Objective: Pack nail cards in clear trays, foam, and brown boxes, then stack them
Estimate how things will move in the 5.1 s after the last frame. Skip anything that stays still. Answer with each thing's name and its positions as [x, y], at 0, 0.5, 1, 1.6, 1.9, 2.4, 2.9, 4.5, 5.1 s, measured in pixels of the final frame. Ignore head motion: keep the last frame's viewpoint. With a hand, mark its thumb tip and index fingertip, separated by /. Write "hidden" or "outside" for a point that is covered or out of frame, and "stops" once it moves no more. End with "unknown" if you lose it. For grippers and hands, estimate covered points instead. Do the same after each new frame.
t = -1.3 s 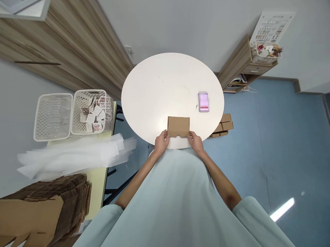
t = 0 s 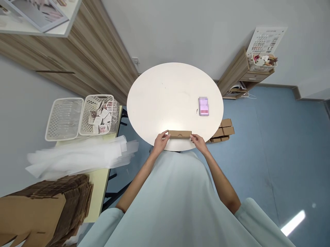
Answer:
small brown cardboard box: [180, 134] [180, 135] [179, 135] [180, 139] [187, 143] [214, 151] [235, 137] [217, 130] [217, 131]
left hand: [170, 134]/[169, 131] [170, 133]/[169, 131] [170, 133]/[170, 131] [173, 142]/[170, 138] [184, 152]/[181, 149] [212, 159]/[209, 155] [234, 141]/[232, 138] [219, 129]/[216, 127] [250, 129]/[246, 131]
right hand: [190, 135]/[190, 136] [191, 133]/[190, 133] [191, 132]/[190, 131] [193, 140]/[191, 135] [201, 149]/[198, 143] [232, 157]/[226, 152] [254, 138]/[249, 139] [226, 127]/[224, 127] [249, 127]/[246, 128]

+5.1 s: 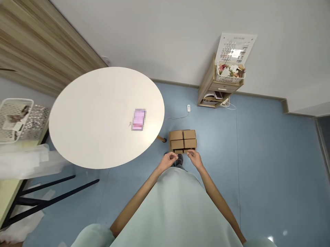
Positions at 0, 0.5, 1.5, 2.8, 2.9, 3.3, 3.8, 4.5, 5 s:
left hand: [179, 157]/[177, 158] [172, 166]/[170, 166] [13, 233]/[29, 228] outside outside outside/[5, 139] outside outside outside
right hand: [186, 152]/[186, 152] [183, 158]/[183, 155] [41, 215]/[52, 209] outside outside outside outside outside outside

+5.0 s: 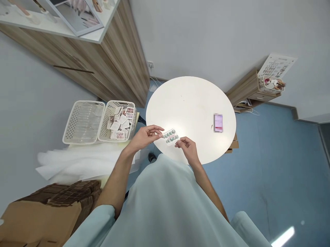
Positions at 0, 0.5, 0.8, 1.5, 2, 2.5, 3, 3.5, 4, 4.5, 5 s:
card of green press-on nails: [171, 137] [174, 140] [170, 138] [162, 137] [162, 139] [163, 139] [164, 138] [170, 137] [180, 137] [181, 139] [171, 144]
left hand: [165, 134]/[164, 132] [170, 137]/[177, 126] [169, 135]/[169, 124] [156, 132]/[156, 129] [156, 135]/[155, 129] [157, 136]/[159, 144] [159, 134]/[159, 136] [167, 134]/[166, 136] [177, 139]/[177, 137] [184, 142]/[180, 142] [171, 143]/[167, 143]
right hand: [177, 140]/[178, 143] [178, 146]/[178, 149] [171, 145]/[172, 148] [168, 143]/[169, 146] [168, 137]/[170, 138] [169, 139]/[170, 142] [170, 145]/[170, 146] [165, 143]/[174, 139] [184, 139]/[176, 138] [179, 146]/[181, 137] [169, 148]/[167, 134]

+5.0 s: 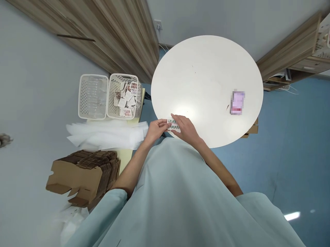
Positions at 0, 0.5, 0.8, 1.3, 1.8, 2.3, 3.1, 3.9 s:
card of green press-on nails: [174, 125] [168, 121] [162, 119] hidden hidden hidden hidden [167, 121]
clear hinged plastic tray: hidden hidden hidden hidden [99, 94] [83, 92] [166, 117] [185, 129]
left hand: [173, 124]/[169, 123] [145, 120]/[146, 117] [118, 115]/[121, 112] [95, 105]/[91, 100] [104, 98]/[101, 94] [87, 94]/[83, 87] [163, 116]/[157, 110] [186, 132]/[181, 120]
right hand: [172, 129]/[169, 113] [166, 125]/[164, 111] [152, 120]/[152, 106] [120, 115]/[121, 103] [122, 119]/[124, 109] [122, 119]/[123, 109] [170, 119]/[173, 120] [186, 138]/[185, 126]

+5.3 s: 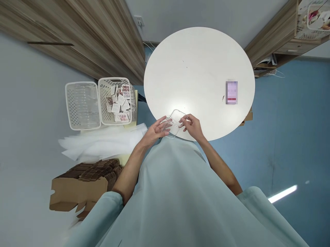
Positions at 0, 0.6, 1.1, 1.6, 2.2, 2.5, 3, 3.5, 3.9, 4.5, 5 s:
card of green press-on nails: [166, 123] [166, 123] [166, 120] [170, 111] [170, 125] [172, 127] [170, 130] [167, 133] [164, 130] stops
clear hinged plastic tray: [175, 123] [137, 131] [123, 133] [144, 124] [169, 120] [170, 120] [167, 124] [164, 126] [161, 130] stops
left hand: [170, 133]/[168, 115] [142, 132]/[141, 121] [132, 135]/[132, 128] [148, 127]/[149, 121] [165, 120]/[169, 116] [165, 121]/[169, 117] [163, 123]/[167, 119] [161, 126]/[165, 121] [158, 120]/[163, 117] [162, 124]/[164, 116] [161, 127]/[161, 119]
right hand: [181, 118]/[183, 121] [163, 115]/[164, 113] [168, 123]/[168, 116] [174, 111]/[177, 110] [174, 123]/[175, 121] [175, 125]/[174, 123] [175, 115]/[177, 114] [172, 106]/[175, 113] [173, 127]/[173, 123] [175, 132]/[179, 126] [171, 133]/[174, 136]

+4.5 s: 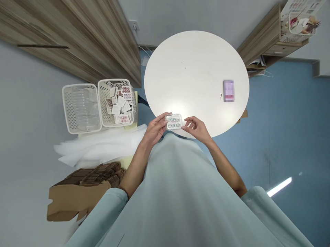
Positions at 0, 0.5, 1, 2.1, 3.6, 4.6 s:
card of green press-on nails: [174, 123] [172, 125] [166, 124] [164, 118] [136, 132] hidden
clear hinged plastic tray: [174, 122] [172, 124] [165, 123] [163, 118] [136, 132] hidden
white foam sheet: hidden hidden hidden [97, 148] [74, 158] [138, 119]
left hand: [168, 121]/[168, 113] [166, 124]/[165, 117] [165, 128]/[162, 122] [157, 124]/[157, 122] [91, 156]/[98, 151] [134, 112]/[123, 105]
right hand: [181, 128]/[183, 123] [177, 129]/[179, 132] [171, 128]/[174, 131] [171, 120]/[172, 122] [102, 148]/[103, 141] [159, 121]/[165, 123]

